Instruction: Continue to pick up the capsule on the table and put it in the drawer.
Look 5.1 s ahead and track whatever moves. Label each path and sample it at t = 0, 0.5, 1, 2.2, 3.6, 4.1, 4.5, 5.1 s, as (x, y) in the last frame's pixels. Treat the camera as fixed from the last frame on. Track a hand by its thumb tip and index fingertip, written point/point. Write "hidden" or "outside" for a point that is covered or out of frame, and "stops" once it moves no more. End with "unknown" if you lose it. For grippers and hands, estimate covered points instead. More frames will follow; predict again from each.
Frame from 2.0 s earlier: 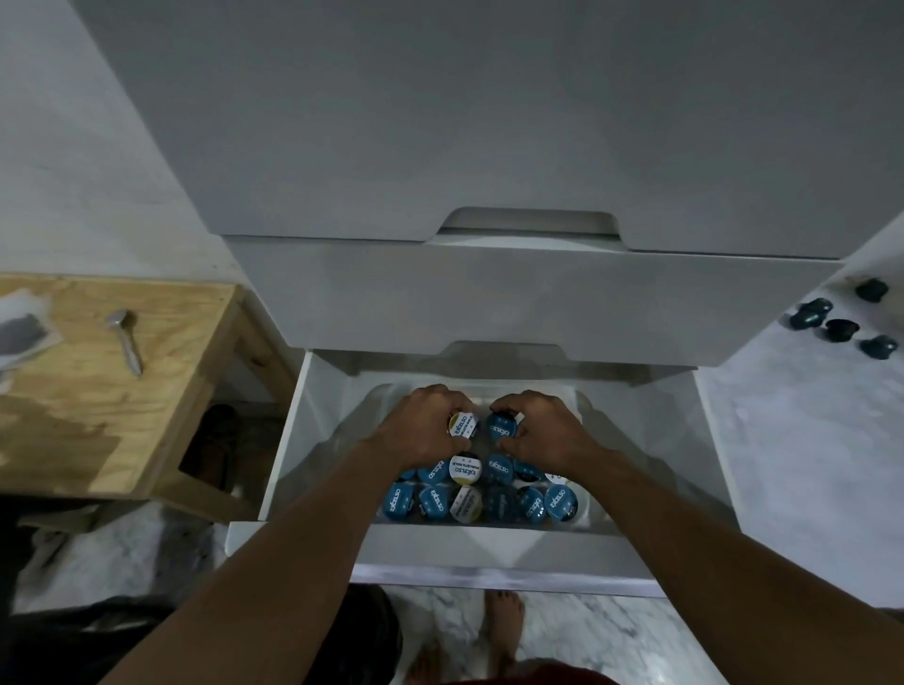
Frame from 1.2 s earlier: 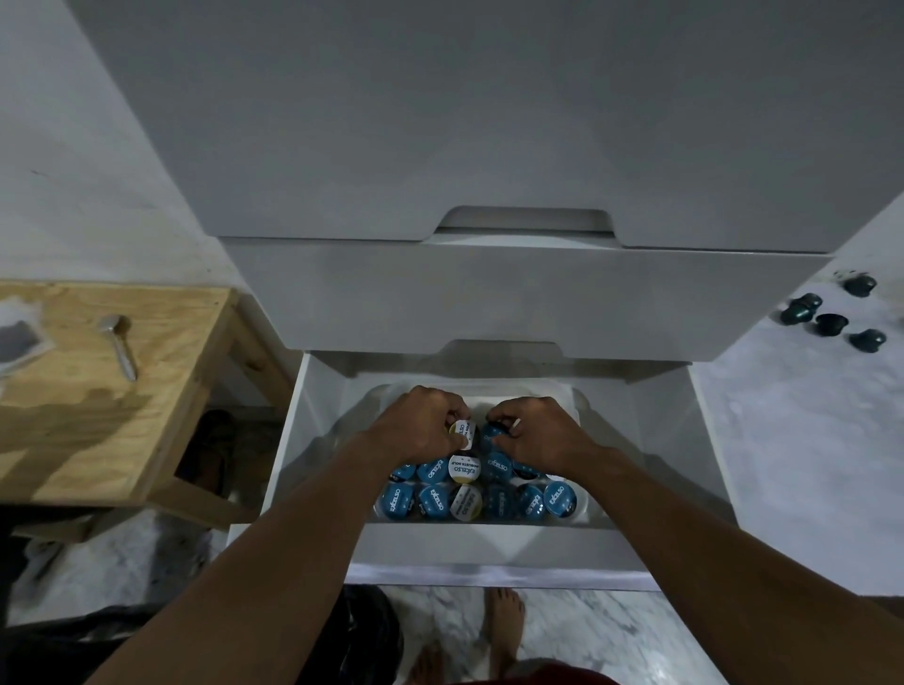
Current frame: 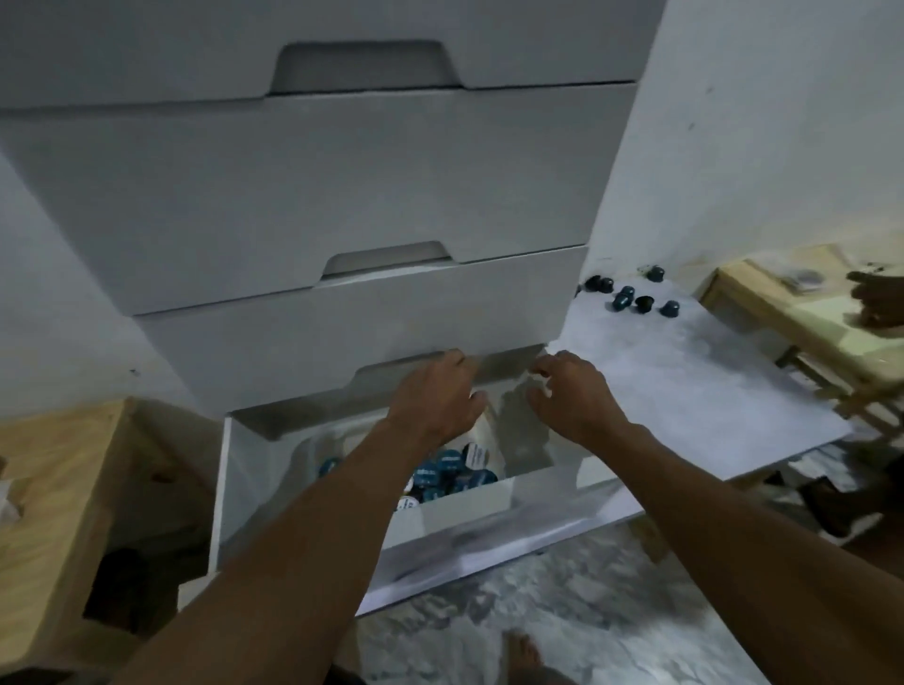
blue-lidded coffee capsule: (644, 304) (644, 304) (644, 304) hidden (723, 300) (708, 364) (555, 395) (435, 418)
blue-lidded coffee capsule: (670, 309) (670, 309) (670, 309) (675, 305) (751, 300) (748, 342) (611, 369) (486, 400)
left hand: (485, 388)/(476, 365) (648, 351)/(644, 328) (728, 337)/(721, 318) (655, 299)/(653, 296) (743, 310)/(720, 290) (723, 377)/(701, 347) (569, 409)/(547, 376) (446, 434)/(437, 406)
right hand: (529, 385)/(532, 370) (706, 350)/(713, 327) (788, 317)/(783, 300) (675, 298)/(672, 292) (750, 307)/(740, 291) (742, 358)/(727, 325) (609, 386)/(592, 355) (484, 420)/(475, 390)

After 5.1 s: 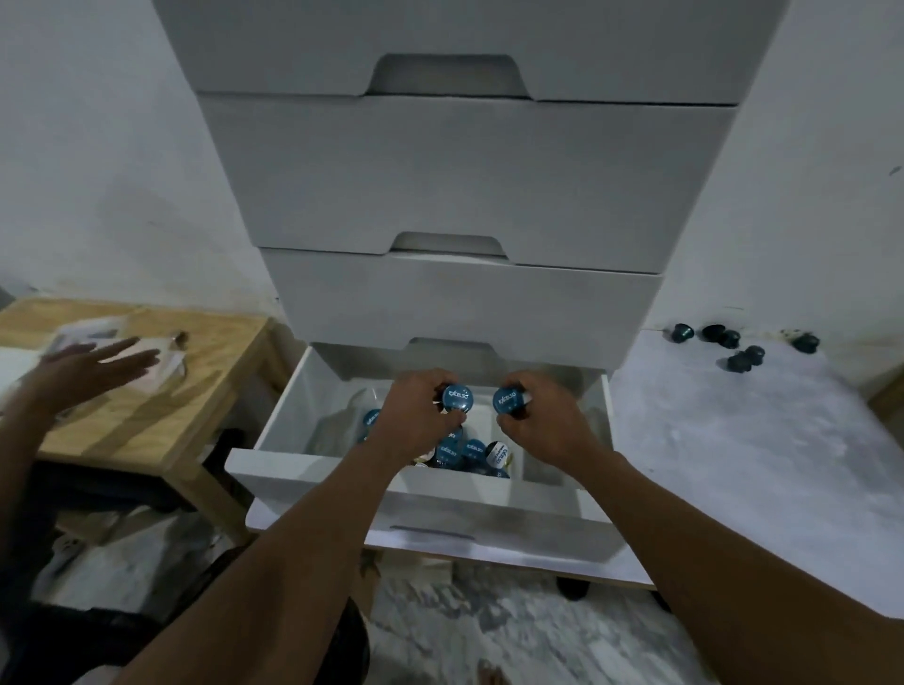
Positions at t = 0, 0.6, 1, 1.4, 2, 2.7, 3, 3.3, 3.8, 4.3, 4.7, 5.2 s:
blue-lidded coffee capsule: (455, 400) (455, 399) (465, 407) (464, 416) (470, 414) (473, 420) (473, 423) stops
blue-lidded coffee capsule: (508, 401) (495, 405) (498, 413) (493, 418) (495, 416) (498, 423) stops
left hand: (460, 417)/(461, 391) (458, 412)/(459, 386) (467, 421)/(470, 396) (468, 432)/(469, 403) (469, 414)/(474, 400) (471, 422)/(475, 410) (471, 425)/(475, 415) (469, 421)/(474, 408) (472, 384)/(466, 372) (604, 398)/(605, 374) (740, 414)/(742, 389) (849, 376)/(837, 350)
right hand: (502, 419)/(504, 389) (492, 416)/(492, 389) (494, 423)/(494, 399) (489, 425)/(488, 404) (488, 420)/(490, 406) (498, 424)/(490, 408) (496, 425)/(496, 419) (498, 421)/(497, 410) (517, 398)/(524, 393) (666, 412)/(678, 409) (817, 417)/(827, 413) outside

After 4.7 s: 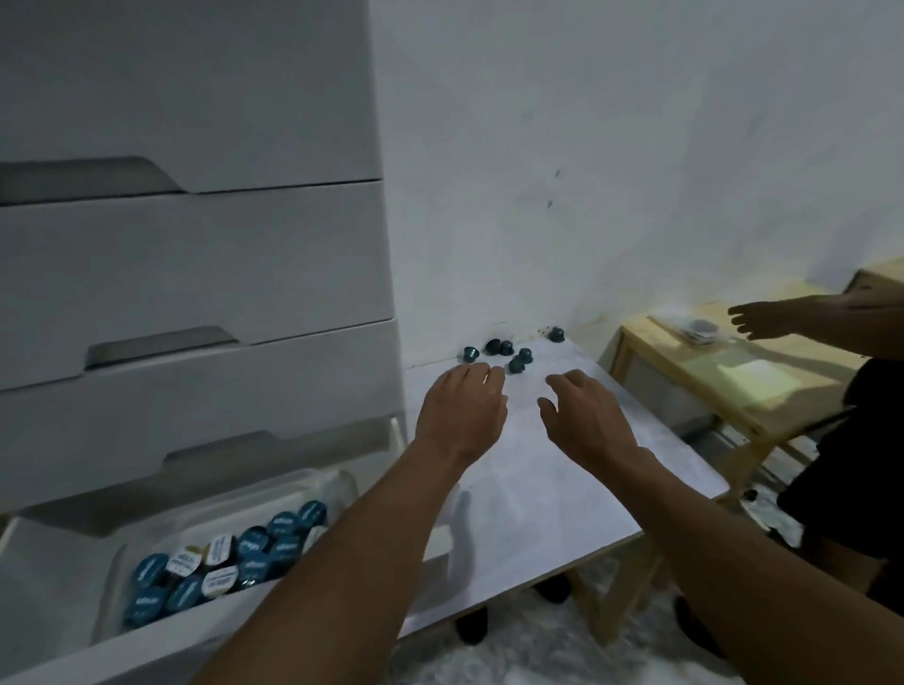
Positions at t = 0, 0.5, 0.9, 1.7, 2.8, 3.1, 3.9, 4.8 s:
white-lidded coffee capsule: (516, 366) (516, 366) (516, 366) hidden (534, 341) (556, 340) (438, 440) (143, 530)
blue-lidded coffee capsule: (524, 356) (524, 356) (524, 356) (525, 355) (552, 340) (576, 337) (471, 409) (235, 493)
left hand: (494, 414)/(489, 393) (567, 355)/(555, 338) (537, 340)/(531, 334) (523, 356)/(517, 350) (539, 341)/(527, 332) (572, 347)/(554, 331) (468, 446)/(438, 423) (168, 536)/(142, 518)
right hand: (543, 396)/(551, 390) (606, 337)/(604, 330) (570, 336)/(564, 331) (532, 346)/(524, 347) (560, 339)/(555, 330) (588, 341)/(591, 331) (487, 422)/(464, 395) (230, 512)/(214, 482)

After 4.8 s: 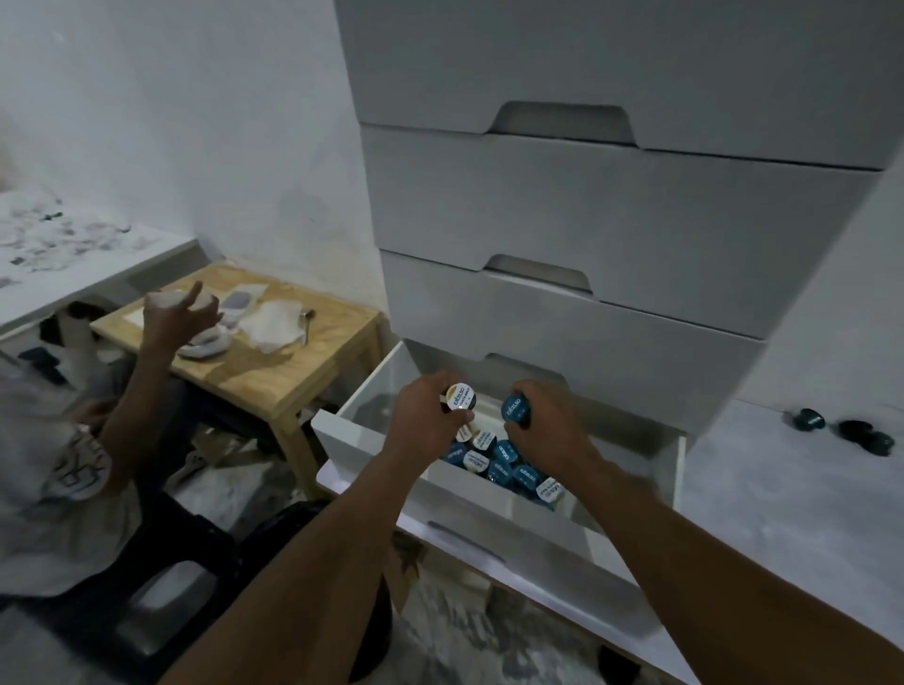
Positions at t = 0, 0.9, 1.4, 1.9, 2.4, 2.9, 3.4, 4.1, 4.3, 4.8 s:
blue-lidded coffee capsule: (516, 410) (486, 392) (480, 402) (477, 407) (477, 407) (476, 410) stops
left hand: (471, 412)/(462, 389) (445, 398)/(451, 381) (446, 403)/(459, 384) (448, 404)/(459, 386) (448, 403)/(459, 382) (450, 404)/(458, 383) (449, 398)/(457, 386) (449, 389)/(452, 381) (453, 384)/(460, 372) (560, 409)/(571, 397)
right hand: (510, 423)/(510, 394) (475, 400)/(488, 377) (469, 410)/(485, 387) (467, 414)/(478, 392) (472, 415)/(479, 398) (476, 413)/(479, 408) (477, 409)/(479, 403) (479, 402)/(489, 394) (493, 398)/(510, 390) (624, 438)/(641, 432)

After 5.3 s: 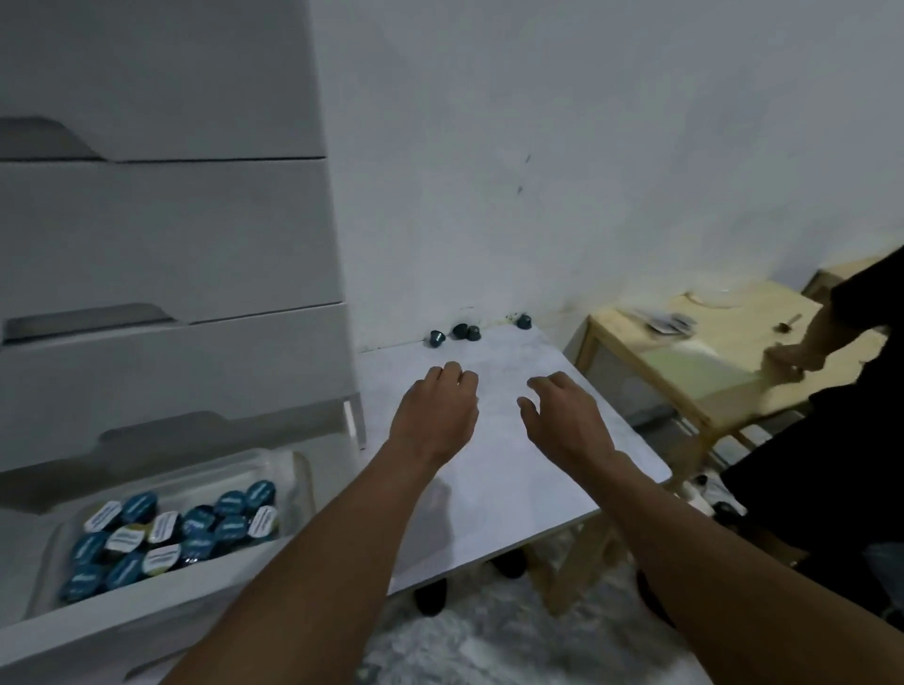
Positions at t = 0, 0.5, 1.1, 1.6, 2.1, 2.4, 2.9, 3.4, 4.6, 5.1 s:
white-lidded coffee capsule: (436, 338) (436, 338) (436, 338) (442, 336) (441, 342) (442, 343) (448, 323) (458, 350) (225, 480) (101, 492)
blue-lidded coffee capsule: (459, 331) (459, 331) (459, 331) (461, 332) (463, 338) (465, 341) (475, 323) (499, 349) (284, 445) (189, 471)
left hand: (462, 415)/(456, 407) (466, 337)/(459, 331) (435, 322)/(431, 316) (442, 331)/(437, 326) (441, 335)/(436, 332) (446, 341)/(439, 325) (466, 325)/(452, 308) (479, 353)/(466, 332) (251, 496)/(221, 478) (106, 510)/(87, 490)
right hand: (523, 394)/(531, 384) (512, 343)/(516, 335) (468, 328)/(468, 323) (464, 324)/(460, 319) (459, 330)/(463, 329) (461, 337)/(466, 327) (476, 325)/(475, 311) (493, 357)/(501, 330) (280, 472)/(279, 436) (153, 503)/(164, 467)

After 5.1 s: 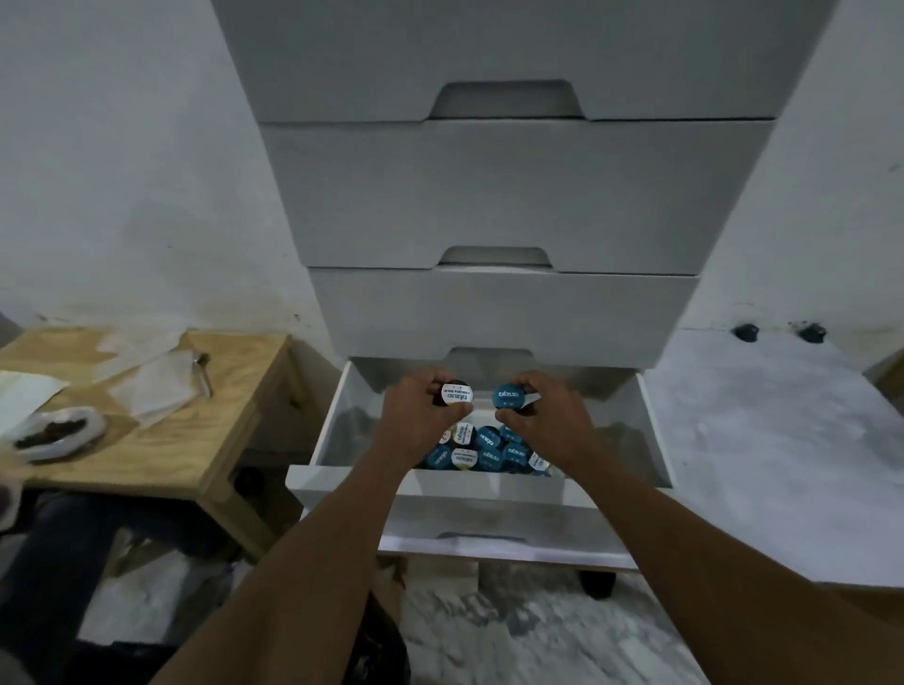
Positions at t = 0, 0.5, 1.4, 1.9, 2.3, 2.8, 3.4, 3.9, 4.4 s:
white-lidded coffee capsule: (455, 394) (443, 400) (462, 401) (463, 401) (466, 408) stops
blue-lidded coffee capsule: (510, 397) (487, 397) (492, 401) stops
right hand: (497, 415)/(505, 388) (479, 409)/(487, 388) (489, 417)/(492, 391) (489, 416)/(490, 388) (493, 420)/(493, 402) (490, 419)/(492, 405) (487, 414)/(489, 404) (488, 405)/(493, 400) (490, 406)/(493, 398)

